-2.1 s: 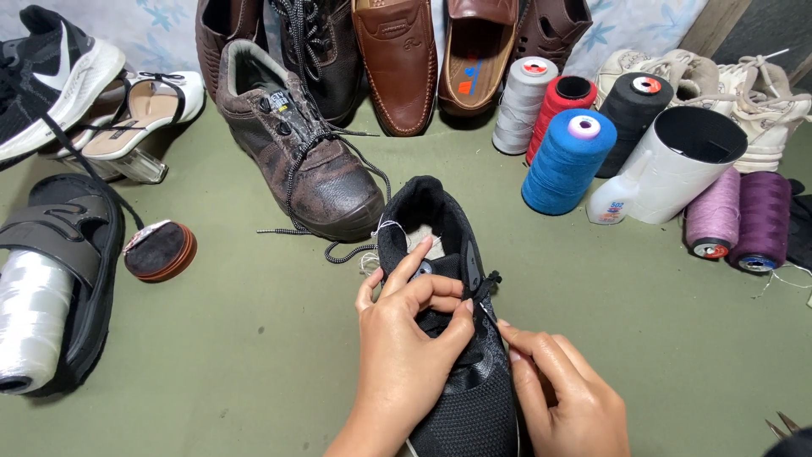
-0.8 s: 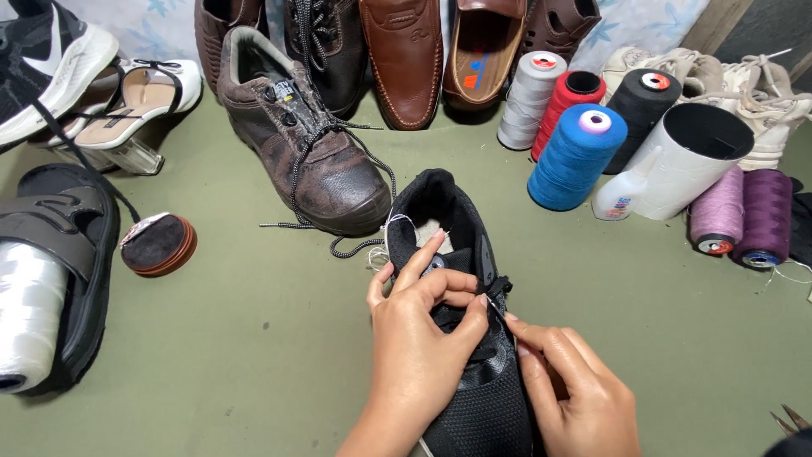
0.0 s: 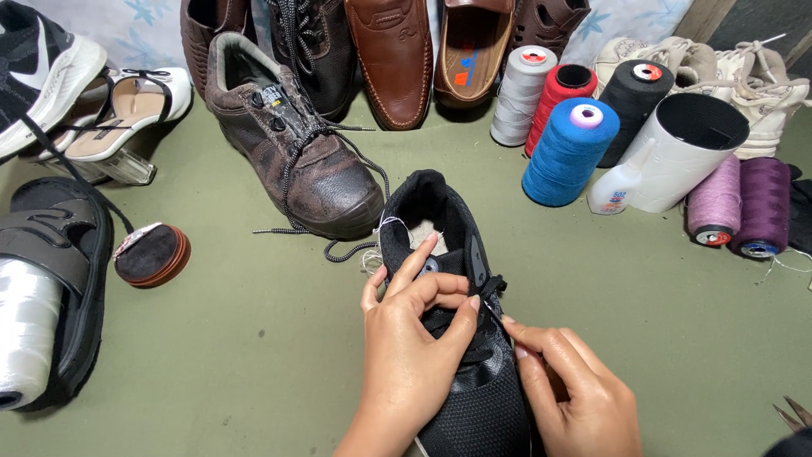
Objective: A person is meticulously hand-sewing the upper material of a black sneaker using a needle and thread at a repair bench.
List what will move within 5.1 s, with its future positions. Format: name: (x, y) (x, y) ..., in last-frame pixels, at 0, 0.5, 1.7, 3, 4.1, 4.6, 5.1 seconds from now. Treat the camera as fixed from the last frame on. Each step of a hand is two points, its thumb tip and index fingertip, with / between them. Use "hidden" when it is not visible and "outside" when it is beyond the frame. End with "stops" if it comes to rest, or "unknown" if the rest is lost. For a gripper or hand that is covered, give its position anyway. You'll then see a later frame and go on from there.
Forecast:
right hand: (526, 351)/(501, 335) (523, 348)/(501, 334) (529, 351)/(505, 325) (527, 357)/(501, 328) (506, 350)/(496, 320) (526, 346)/(503, 319) (526, 350)/(507, 316)

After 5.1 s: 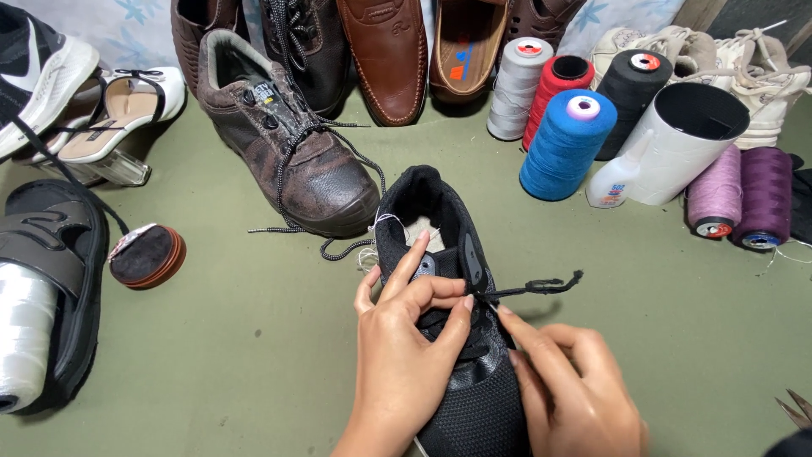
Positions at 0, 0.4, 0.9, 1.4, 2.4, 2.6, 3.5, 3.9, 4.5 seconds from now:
wooden-handled awl: (525, 355) (526, 360) (515, 342) (521, 349) (536, 358) (530, 374) (510, 369) (538, 370) (527, 361)
left hand: (467, 301)/(468, 308) (464, 301)/(467, 307) (466, 302)/(470, 300) (468, 301)/(470, 302) (466, 299)/(469, 310) (466, 299)/(469, 310) (471, 281)/(467, 313) (479, 282)/(473, 308) (480, 290)/(465, 310)
right hand: (524, 347)/(505, 313) (515, 355)/(503, 320) (512, 349)/(491, 311) (528, 356)/(512, 310) (528, 358)/(513, 328) (515, 369)/(517, 351) (500, 364)/(494, 325) (527, 367)/(511, 327) (516, 357)/(506, 319)

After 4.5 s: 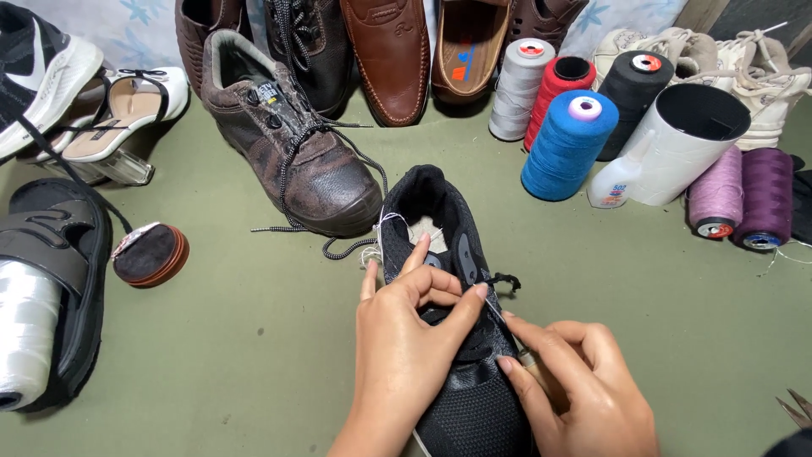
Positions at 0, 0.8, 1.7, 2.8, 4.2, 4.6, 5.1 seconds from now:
wooden-handled awl: (528, 359) (530, 361) (649, 381) stops
small black lace scrap: hidden hidden hidden hidden (457, 334) (435, 215) hidden
left hand: (481, 289)/(466, 309) (465, 284)/(461, 316) (451, 291)/(461, 299) (464, 282)/(461, 303) (459, 282)/(457, 295) (439, 277)/(447, 282) (441, 285)/(446, 299)
right hand: (517, 356)/(507, 318) (523, 359)/(509, 331) (506, 317)/(493, 275) (495, 264)/(522, 302) (488, 262)/(525, 299) (489, 260)/(527, 300) (505, 299)/(500, 294)

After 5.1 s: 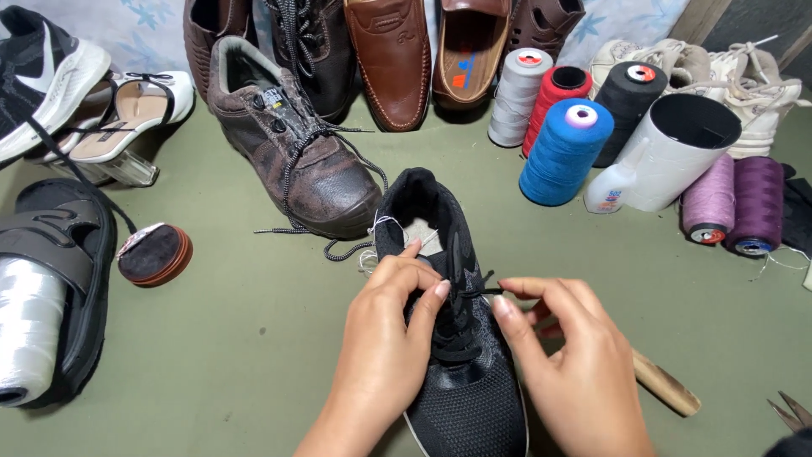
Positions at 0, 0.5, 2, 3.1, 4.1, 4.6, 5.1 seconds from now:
black knit sneaker: (457, 320) (457, 322) (457, 316) (446, 319) (432, 318) (438, 321) (446, 316)
left hand: (441, 286)/(446, 300) (440, 289)/(445, 295) (351, 201)/(357, 210) (426, 327)/(407, 326) (392, 289)/(387, 296) (382, 281)/(375, 286) (371, 279)/(366, 279)
right hand: (504, 300)/(499, 296) (486, 265)/(498, 306) (512, 265)/(522, 298) (448, 294)/(458, 295) (450, 308)/(459, 298) (461, 282)/(471, 286) (495, 267)/(485, 257)

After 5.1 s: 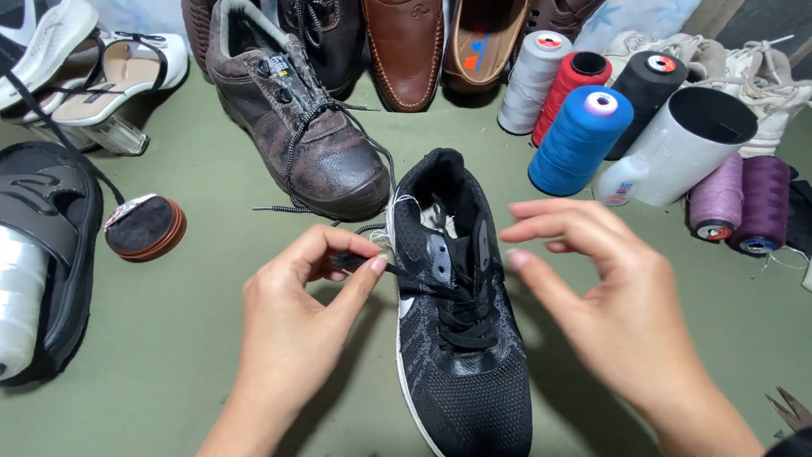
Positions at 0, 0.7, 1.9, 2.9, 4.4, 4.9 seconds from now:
left hand: (380, 263)/(375, 264) (444, 228)/(426, 230) (424, 275)/(457, 235) (432, 315)/(441, 237) (424, 282)/(463, 231) (422, 283)/(458, 228)
right hand: (512, 256)/(502, 245) (500, 329)/(482, 319) (469, 350)/(477, 336) (405, 232)/(407, 236) unknown

